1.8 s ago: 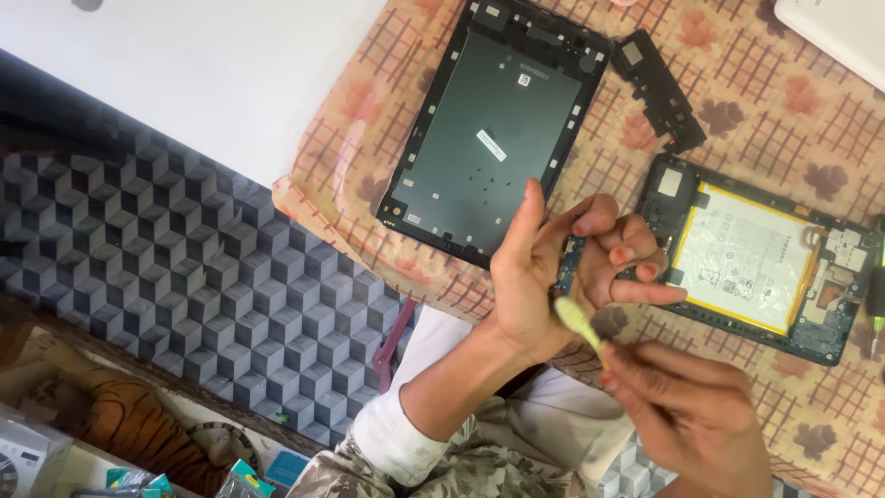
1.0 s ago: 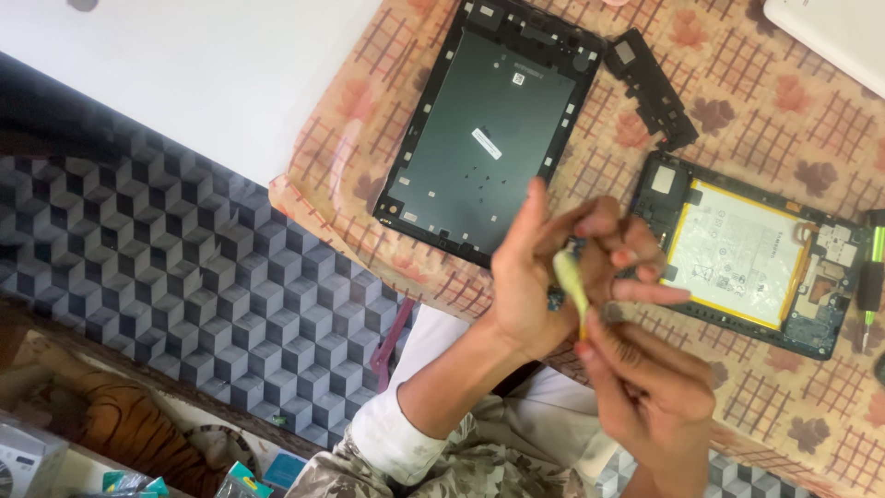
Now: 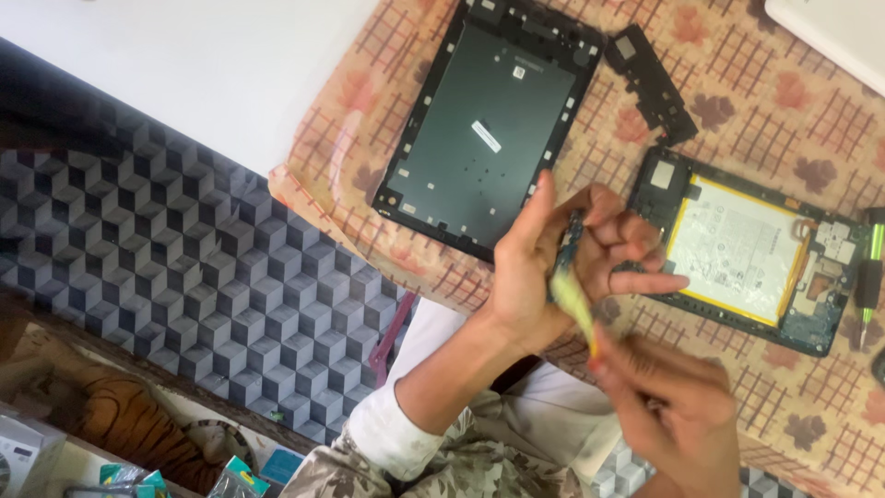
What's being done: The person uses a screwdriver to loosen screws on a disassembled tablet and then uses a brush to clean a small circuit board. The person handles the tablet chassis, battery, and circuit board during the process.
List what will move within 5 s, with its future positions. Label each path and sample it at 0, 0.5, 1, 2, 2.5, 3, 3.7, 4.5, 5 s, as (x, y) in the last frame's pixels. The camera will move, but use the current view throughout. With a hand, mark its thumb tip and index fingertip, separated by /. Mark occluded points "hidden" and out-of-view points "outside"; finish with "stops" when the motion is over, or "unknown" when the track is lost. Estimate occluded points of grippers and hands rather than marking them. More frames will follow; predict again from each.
yellow-green toothbrush: (590, 335) (609, 265) (585, 288) (606, 265) (583, 285) (589, 290) (607, 271) (567, 291) (576, 299)
small blue circuit board: (566, 253) (569, 260) (568, 266) (575, 262) (571, 273) (570, 268) (570, 252) (573, 255) (563, 260)
left hand: (534, 166)/(589, 236) (564, 185)/(624, 224) (554, 172)/(627, 225) (510, 177)/(638, 239) (513, 170)/(636, 252) (515, 176)/(639, 255) (511, 175)/(634, 232) (516, 166)/(637, 232) (516, 168)/(632, 227)
right hand: (594, 355)/(589, 314) (614, 315)/(623, 276) (588, 326)/(600, 282) (603, 325)/(611, 263) (604, 328)/(602, 282) (590, 332)/(597, 275) (603, 341)/(597, 296) (592, 330)/(581, 292) (590, 327)/(594, 279)

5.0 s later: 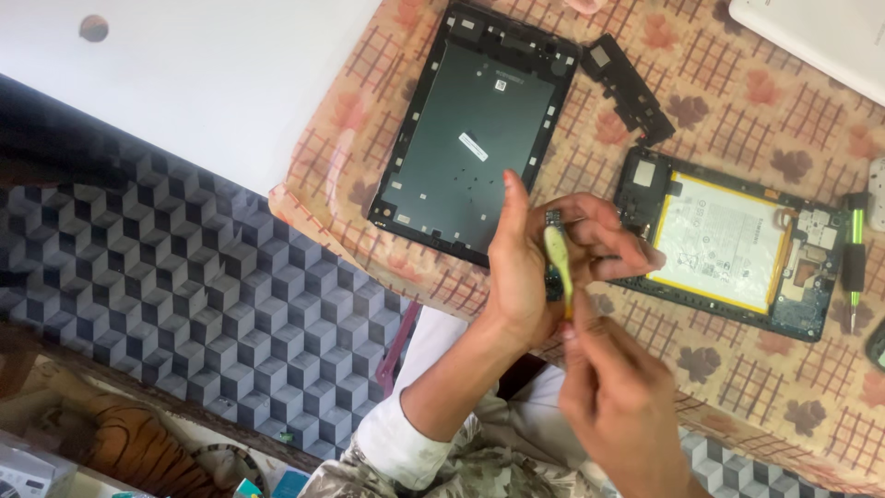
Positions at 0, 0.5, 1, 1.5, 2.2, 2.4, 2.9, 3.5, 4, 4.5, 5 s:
yellow-green toothbrush: (567, 295) (590, 276) (603, 272) (583, 282) (579, 302) (582, 280) (598, 287) (616, 298) (602, 303) stops
small blue circuit board: (552, 257) (562, 266) (567, 254) (567, 266) (562, 254) (558, 260) (565, 264) (565, 267) (568, 274) (577, 276) (579, 274)
left hand: (502, 170)/(616, 222) (511, 180)/(629, 241) (506, 181)/(625, 247) (517, 177)/(614, 248) (538, 174)/(585, 242) (537, 176)/(583, 235) (542, 185)/(587, 216) (547, 183)/(582, 234) (556, 186)/(589, 243) (563, 196)/(606, 245) (563, 196)/(594, 243)
right hand: (582, 322)/(583, 274) (594, 324)/(591, 264) (601, 333)/(593, 336) (594, 317)/(594, 269) (585, 342)/(590, 298) (585, 323)/(590, 276) (599, 327)/(605, 283) (610, 333)/(620, 293) (596, 336)/(608, 299) stops

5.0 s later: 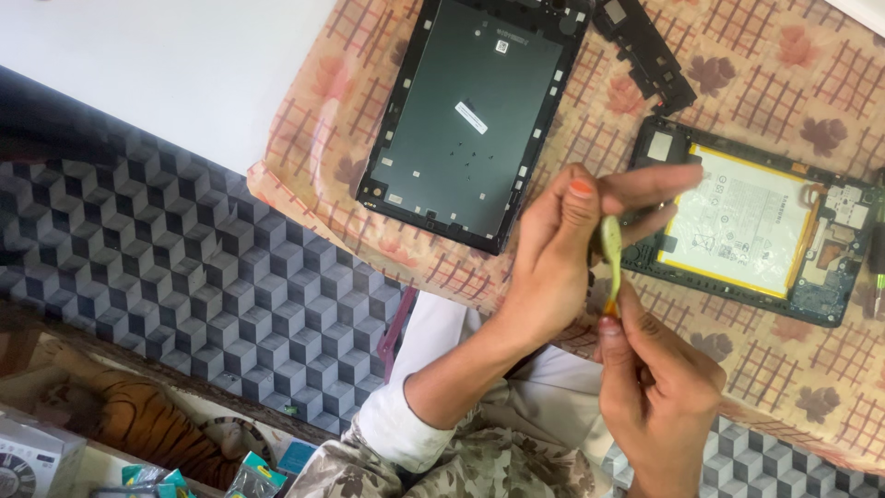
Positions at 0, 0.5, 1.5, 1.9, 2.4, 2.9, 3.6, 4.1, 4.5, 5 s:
yellow-green toothbrush: (614, 286) (613, 288) (610, 287) (648, 313) (612, 311) (614, 310) (611, 303) (613, 301) (605, 305) (635, 331)
small blue circuit board: (592, 259) (593, 261) (593, 265) (579, 261) (579, 264) (579, 264) (583, 267) (593, 273) (584, 268) (570, 265)
left hand: (575, 172)/(608, 224) (576, 173)/(608, 222) (572, 172)/(610, 227) (561, 161)/(596, 224) (563, 169)/(600, 236) (564, 179)/(598, 228) (575, 182)/(604, 230) (581, 186)/(607, 227) (576, 182)/(606, 226) (549, 169)/(589, 231)
right hand: (609, 317)/(622, 278) (607, 321)/(617, 277) (610, 327)/(619, 283) (669, 349)/(651, 295) (634, 335)/(613, 289) (613, 340)/(617, 300) (607, 333)/(612, 295) (606, 330)/(617, 290) (604, 338)/(615, 297) (634, 356)/(640, 310)

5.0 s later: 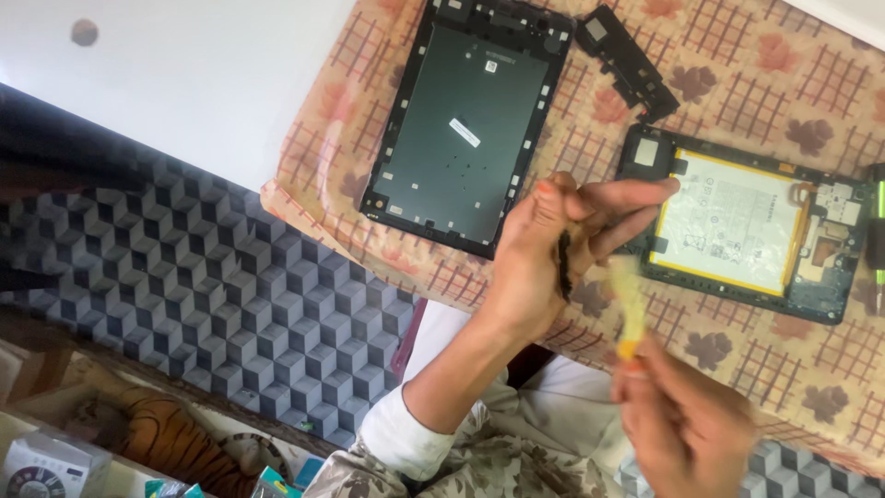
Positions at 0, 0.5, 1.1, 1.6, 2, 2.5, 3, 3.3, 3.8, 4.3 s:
yellow-green toothbrush: (632, 329) (570, 279) (564, 283) (569, 290) (569, 300) (580, 267) (583, 293) (591, 290) (567, 304) (553, 304)
small blue circuit board: (564, 266) (546, 264) (553, 270) (541, 255) (543, 252) (560, 264) (566, 279) (569, 275) (553, 271) (538, 268)
left hand: (541, 174)/(581, 233) (506, 168)/(596, 205) (504, 165)/(576, 243) (483, 168)/(558, 244) (503, 169)/(588, 200) (533, 179)/(625, 255) (543, 185)/(628, 273) (533, 191)/(624, 286) (523, 202)/(628, 294) (480, 171)/(551, 256)
right hand: (632, 354)/(636, 309) (571, 327)/(581, 281) (567, 338)/(577, 287) (576, 344)/(581, 294) (573, 345)/(579, 305) (584, 324)/(589, 274) (582, 342)/(590, 293) (582, 337)/(596, 289) (584, 345)/(587, 294) (565, 341)/(568, 295)

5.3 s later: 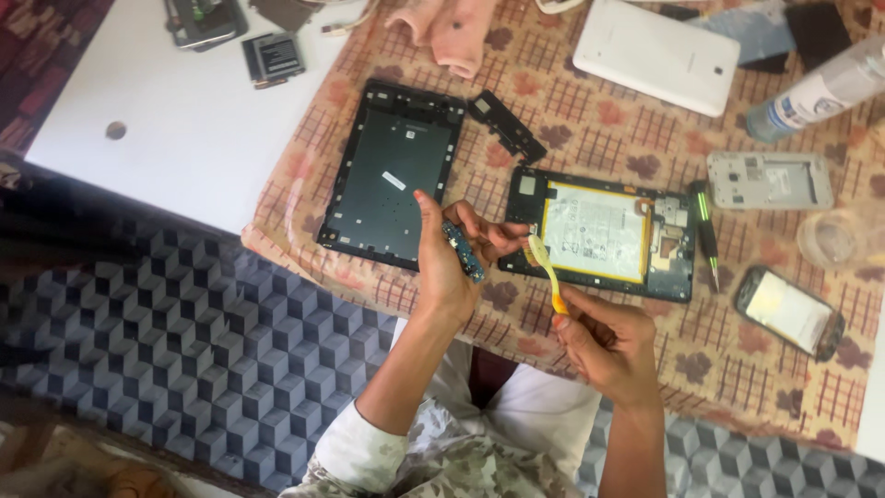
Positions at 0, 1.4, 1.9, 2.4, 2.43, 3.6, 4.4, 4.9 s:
yellow-green toothbrush: (555, 285) (492, 263) (488, 278) (488, 296) (494, 303) (503, 289) (509, 261) (505, 247)
small blue circuit board: (463, 250) (457, 235) (458, 247) (454, 242) (452, 243) (452, 238) (442, 233) (460, 230)
left hand: (412, 196)/(469, 233) (414, 178)/(481, 199) (415, 188)/(475, 212) (414, 179)/(469, 207) (415, 179)/(469, 208) (438, 170)/(491, 162) (408, 176)/(477, 155) (422, 173)/(499, 166)
right hand: (565, 322)/(564, 284) (502, 295)/(495, 264) (499, 315)/(490, 279) (501, 332)/(494, 299) (504, 333)/(496, 301) (504, 328)/(512, 293) (525, 282)/(527, 259) (476, 276)/(507, 247)

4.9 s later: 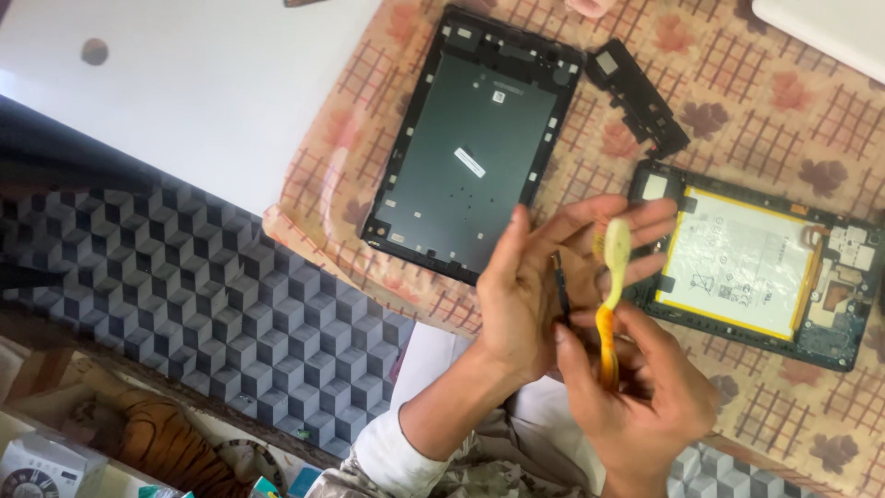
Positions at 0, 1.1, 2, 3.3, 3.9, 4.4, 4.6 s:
yellow-green toothbrush: (610, 304) (581, 348) (578, 332) (576, 341) (581, 339) (561, 355) (578, 322)
small blue circuit board: (561, 289) (552, 315) (551, 294) (543, 293) (551, 297) (545, 301) (557, 307)
left hand: (515, 202)/(628, 204) (495, 204)/(632, 273) (506, 209)/(616, 246) (492, 207)/(630, 256) (512, 209)/(643, 257) (515, 208)/(647, 280) (524, 214)/(651, 296)
right hand: (565, 335)/(614, 305) (589, 377)/(591, 342) (582, 377)/(582, 338) (576, 389)/(581, 350) (581, 378)/(584, 339) (565, 391)/(565, 350) (581, 368)/(590, 330)

